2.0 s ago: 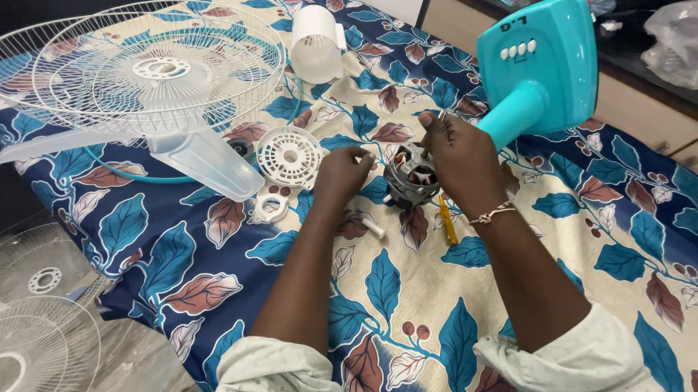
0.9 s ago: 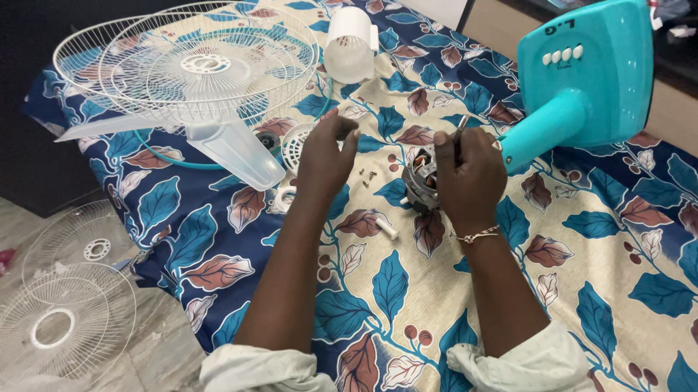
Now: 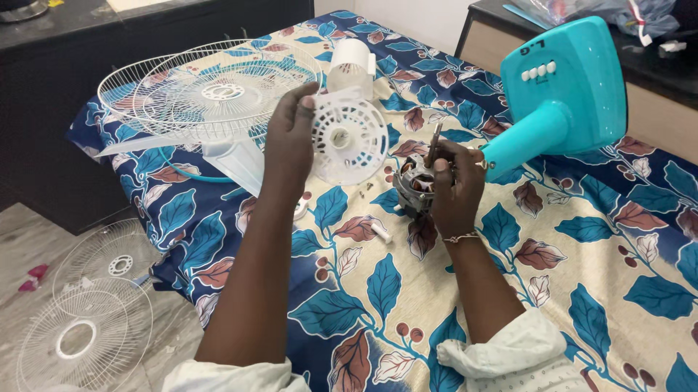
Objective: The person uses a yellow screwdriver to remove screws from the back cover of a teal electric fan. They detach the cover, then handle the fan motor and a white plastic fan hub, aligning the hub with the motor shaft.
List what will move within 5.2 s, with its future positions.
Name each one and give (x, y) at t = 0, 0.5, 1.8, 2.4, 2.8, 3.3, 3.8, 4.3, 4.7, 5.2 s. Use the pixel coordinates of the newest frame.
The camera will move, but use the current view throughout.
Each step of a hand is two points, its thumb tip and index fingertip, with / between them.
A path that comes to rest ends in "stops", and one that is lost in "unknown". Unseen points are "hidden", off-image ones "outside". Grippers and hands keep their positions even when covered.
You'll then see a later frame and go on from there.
teal fan body with motor: (529, 135) (540, 130) (546, 133) (530, 128) (523, 130) (543, 145) (537, 142) (536, 142) (533, 141) (530, 141)
white perforated round motor cover: (345, 138) (429, 146) (462, 149) (428, 162) (421, 165) (416, 161) (411, 154) (408, 151) stops
left hand: (310, 99)/(318, 88) (438, 101)/(430, 108) (481, 117)/(479, 109) (414, 144)/(407, 129) (437, 214)/(404, 157) (423, 194)/(408, 142) (412, 177)/(396, 137) (413, 177)/(400, 136) (411, 178)/(393, 132) (414, 179)/(378, 117)
right hand: (440, 158)/(437, 144) (485, 164)/(465, 131) (505, 171)/(524, 117) (444, 167)/(442, 154) (443, 174)/(442, 156) (436, 180)/(433, 144) (399, 183)/(425, 144) (406, 168)/(419, 148) (410, 166)/(424, 148) (411, 161)/(423, 143)

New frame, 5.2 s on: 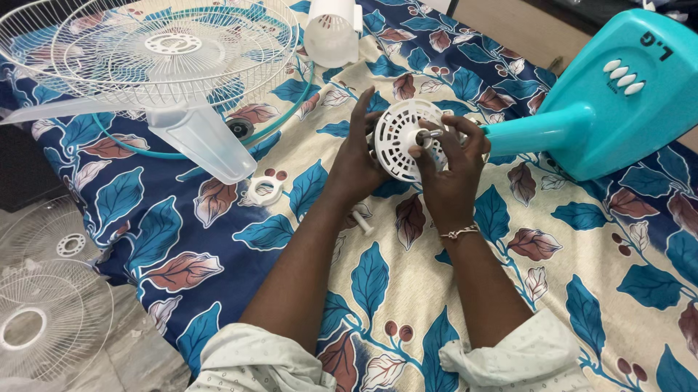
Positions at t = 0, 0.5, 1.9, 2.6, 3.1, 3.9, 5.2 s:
left hand: (407, 167)/(369, 91) (407, 169)/(372, 93) (393, 171)/(403, 115) (396, 173)/(399, 114) (394, 172)/(402, 122) (390, 179)/(404, 124) (397, 175)/(406, 126)
right hand: (406, 148)/(421, 127) (401, 147)/(420, 126) (385, 177)/(444, 116) (386, 179)/(449, 113) (387, 180)/(447, 114) (388, 182)/(442, 120) (395, 182)/(438, 119)

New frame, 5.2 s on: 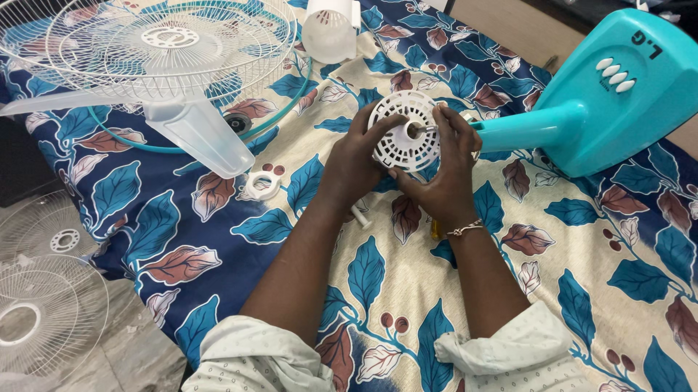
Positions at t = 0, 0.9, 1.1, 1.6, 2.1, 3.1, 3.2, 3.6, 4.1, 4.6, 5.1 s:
teal fan body with motor: (543, 128) (544, 127) (545, 127) (543, 127) (543, 127) (544, 127) (541, 124) (545, 123) (541, 128) (532, 124) (523, 124)
left hand: (395, 168)/(404, 118) (392, 165)/(403, 119) (392, 165)/(403, 119) (393, 166)/(402, 118) (394, 164)/(402, 119) (394, 162)/(403, 116) (394, 162)/(403, 116) (395, 165)/(402, 115) (395, 159)/(404, 112) (393, 154)/(400, 112) (392, 153)/(400, 111)
right hand: (393, 175)/(436, 111) (389, 176)/(436, 114) (388, 176)/(436, 115) (388, 176)/(436, 115) (389, 177)/(436, 113) (388, 173)/(438, 111) (387, 173)/(437, 112) (389, 174)/(437, 111) (427, 157)/(436, 150) (347, 209)/(340, 194) (352, 202)/(348, 201)

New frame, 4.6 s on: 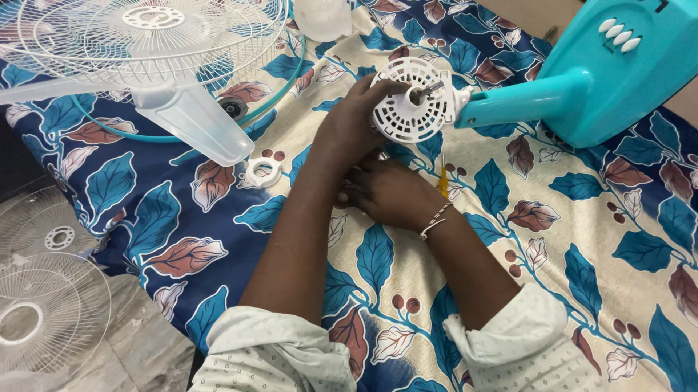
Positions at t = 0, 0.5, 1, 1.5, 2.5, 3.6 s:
small metal screw: hidden hidden (396, 171) (418, 125) stops
right hand: (350, 192)/(342, 176) (355, 185)/(350, 183) (404, 180)/(406, 166) (424, 129)/(450, 102) (419, 126)/(419, 115) (417, 130)/(418, 116)

